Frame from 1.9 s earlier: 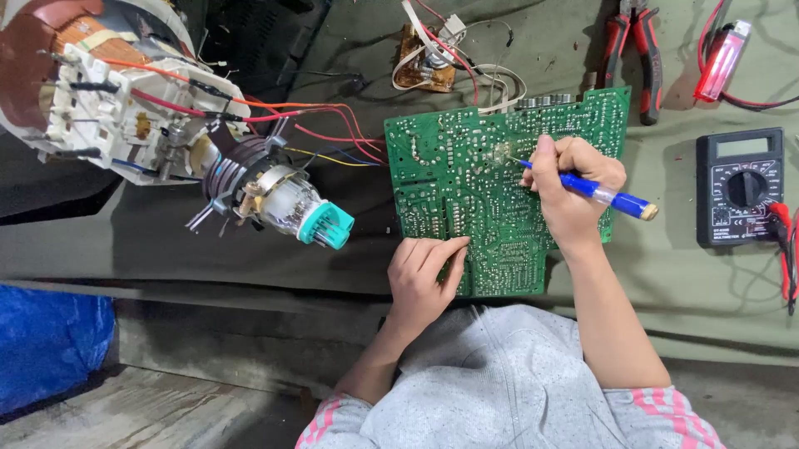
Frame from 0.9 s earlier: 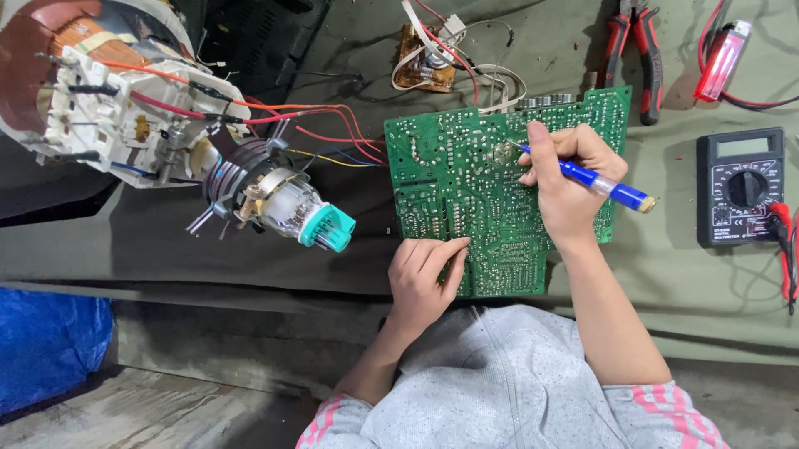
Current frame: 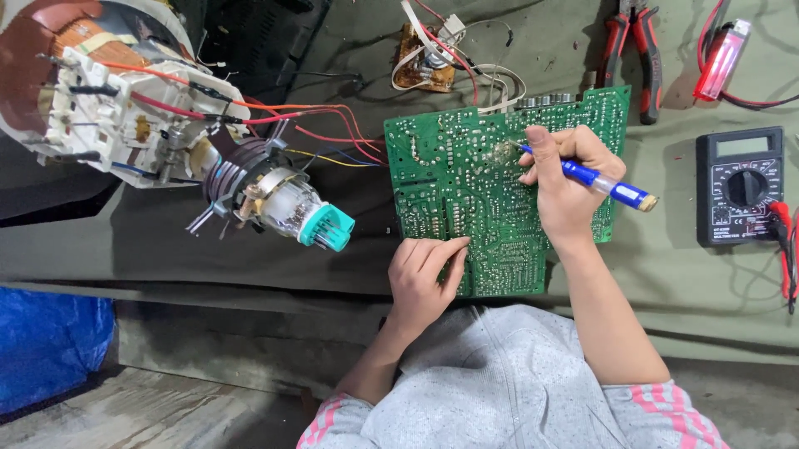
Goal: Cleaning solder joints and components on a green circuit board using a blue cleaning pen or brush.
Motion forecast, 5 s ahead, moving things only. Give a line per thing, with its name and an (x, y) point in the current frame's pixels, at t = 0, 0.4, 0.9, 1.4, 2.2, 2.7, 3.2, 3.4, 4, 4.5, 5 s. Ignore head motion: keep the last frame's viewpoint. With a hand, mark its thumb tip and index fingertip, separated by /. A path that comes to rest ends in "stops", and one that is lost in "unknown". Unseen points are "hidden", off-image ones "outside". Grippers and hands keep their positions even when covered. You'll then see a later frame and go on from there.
right hand: (531, 123)/(541, 169) (542, 124)/(543, 173) (546, 128)/(544, 178) (545, 129)/(543, 178) (539, 128)/(540, 178) (540, 133)/(544, 181) (532, 128)/(538, 170) (535, 135)/(542, 182) (533, 129)/(537, 169) (526, 132)/(539, 164) (524, 130)/(540, 159)

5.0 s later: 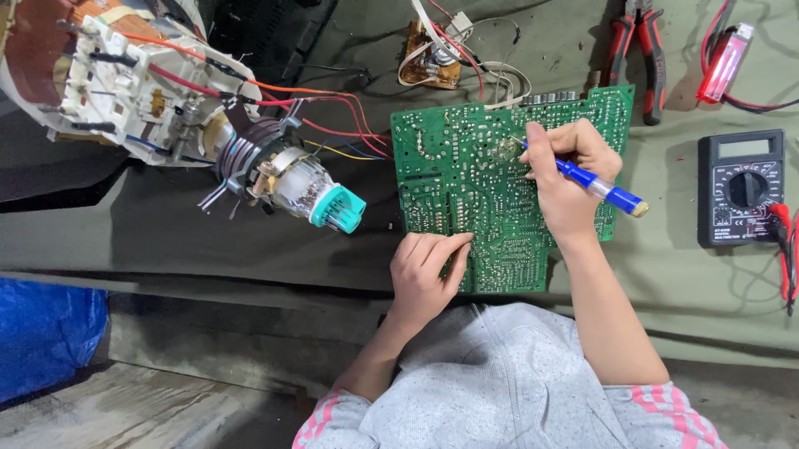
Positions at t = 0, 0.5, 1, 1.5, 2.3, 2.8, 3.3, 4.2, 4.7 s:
blue tester screwdriver: (583, 178) (591, 178) (592, 178) (593, 180) (548, 218) (545, 220) (528, 211) (529, 213) (507, 207)
right hand: (530, 126)/(545, 156) (540, 125)/(547, 163) (545, 122)/(547, 159) (544, 125)/(551, 164) (524, 172)/(530, 181) (522, 171)/(524, 189) (518, 170)/(516, 182) (519, 171)/(519, 186) (510, 168)/(506, 184)

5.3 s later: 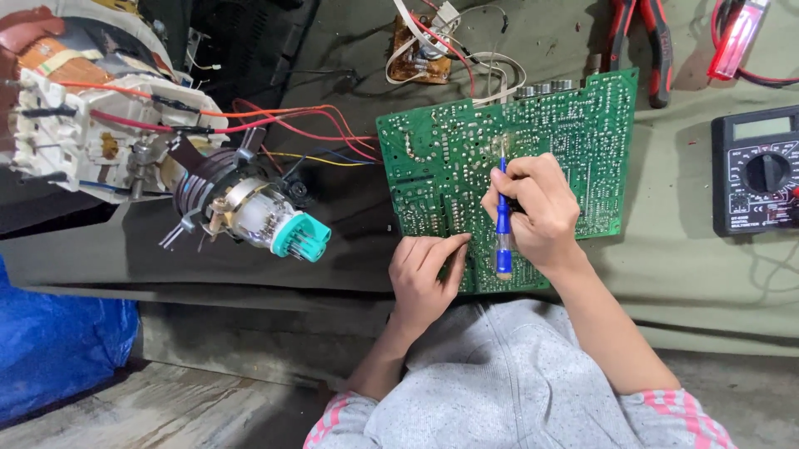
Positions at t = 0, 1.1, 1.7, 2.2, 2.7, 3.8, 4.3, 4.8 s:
blue tester screwdriver: (503, 212) (532, 211) (534, 213) (539, 213) (597, 209) (636, 213) stops
left hand: (462, 242)/(469, 237) (461, 243)/(467, 238) (462, 242)/(469, 236) (462, 242)/(469, 237) (462, 243)/(467, 239) (461, 267)/(466, 262) (456, 264)/(460, 261) (453, 260)/(457, 256)
right hand: (503, 168)/(500, 187) (520, 165)/(520, 184) (512, 164)/(517, 183) (517, 165)/(520, 184) (589, 154)/(594, 163) (744, 136)/(707, 67) unknown

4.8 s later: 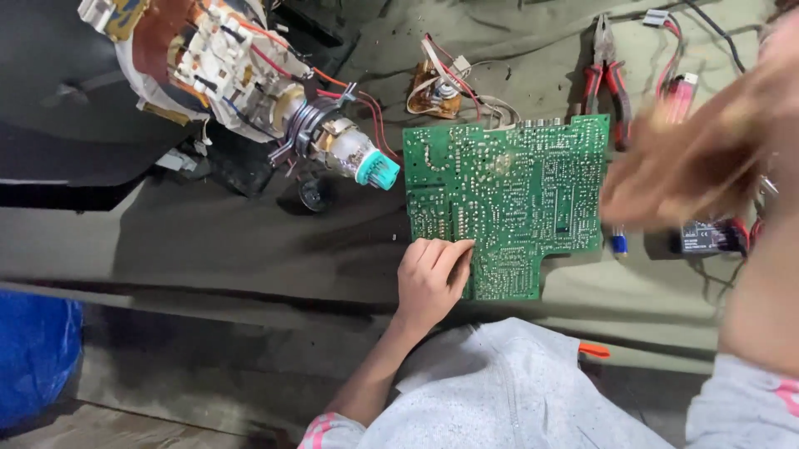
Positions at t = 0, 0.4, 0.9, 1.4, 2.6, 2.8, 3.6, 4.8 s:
blue tester screwdriver: (618, 234) (618, 234) (618, 234) (618, 234) (618, 234) (618, 234) (641, 181) (526, 222)
brown cleaning rag: hidden (640, 178) (615, 151) (596, 122) (634, 116) (665, 95) hidden hidden

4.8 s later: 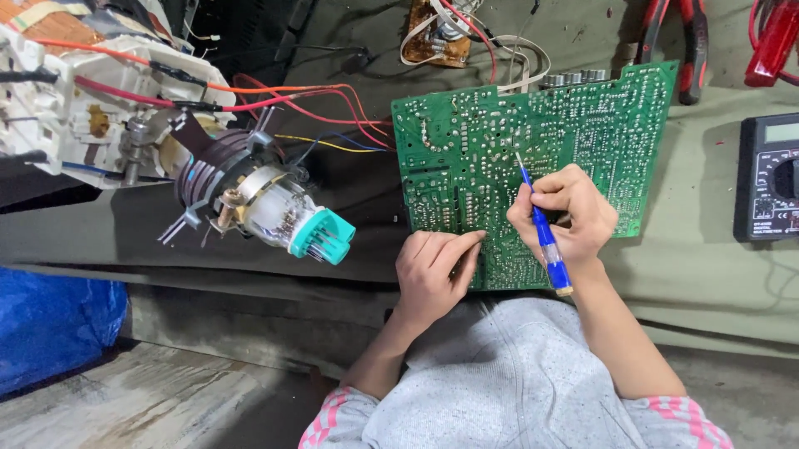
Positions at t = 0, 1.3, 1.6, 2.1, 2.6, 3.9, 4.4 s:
blue tester screwdriver: (543, 227) (540, 224) (540, 219) (539, 217) (545, 219) (552, 214) (556, 210)

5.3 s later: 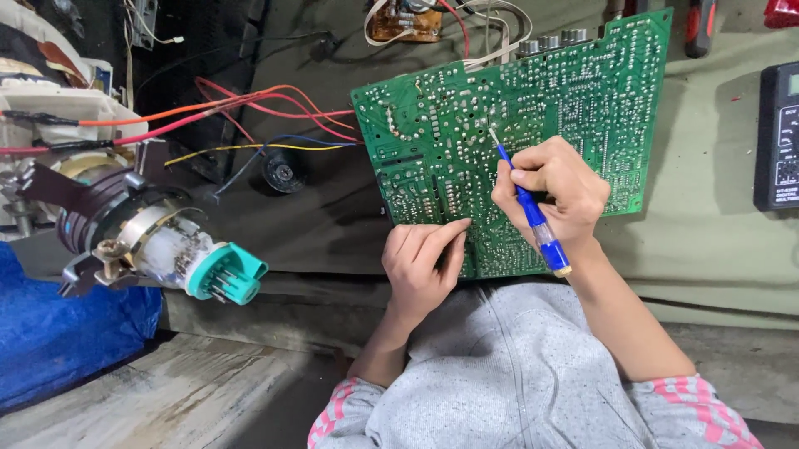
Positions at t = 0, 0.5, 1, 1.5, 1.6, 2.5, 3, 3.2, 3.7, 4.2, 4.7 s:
blue tester screwdriver: (527, 203) (525, 202) (527, 205) (525, 207) (528, 205) (545, 195) (574, 164) (581, 161) stops
left hand: (462, 230)/(469, 223) (461, 230)/(469, 223) (461, 230)/(469, 223) (462, 230)/(470, 223) (462, 230)/(469, 223) (459, 234)/(464, 228) (447, 245)/(453, 239) (444, 250)/(449, 244) stops
right hand: (504, 157)/(514, 187) (505, 156)/(511, 183) (506, 157)/(516, 186) (505, 157)/(515, 186) (509, 155)/(517, 184) (507, 149)/(528, 169) (514, 115)/(554, 151) (526, 110)/(564, 153) (535, 113)/(575, 161) (535, 116)/(577, 163) (530, 115)/(557, 153)

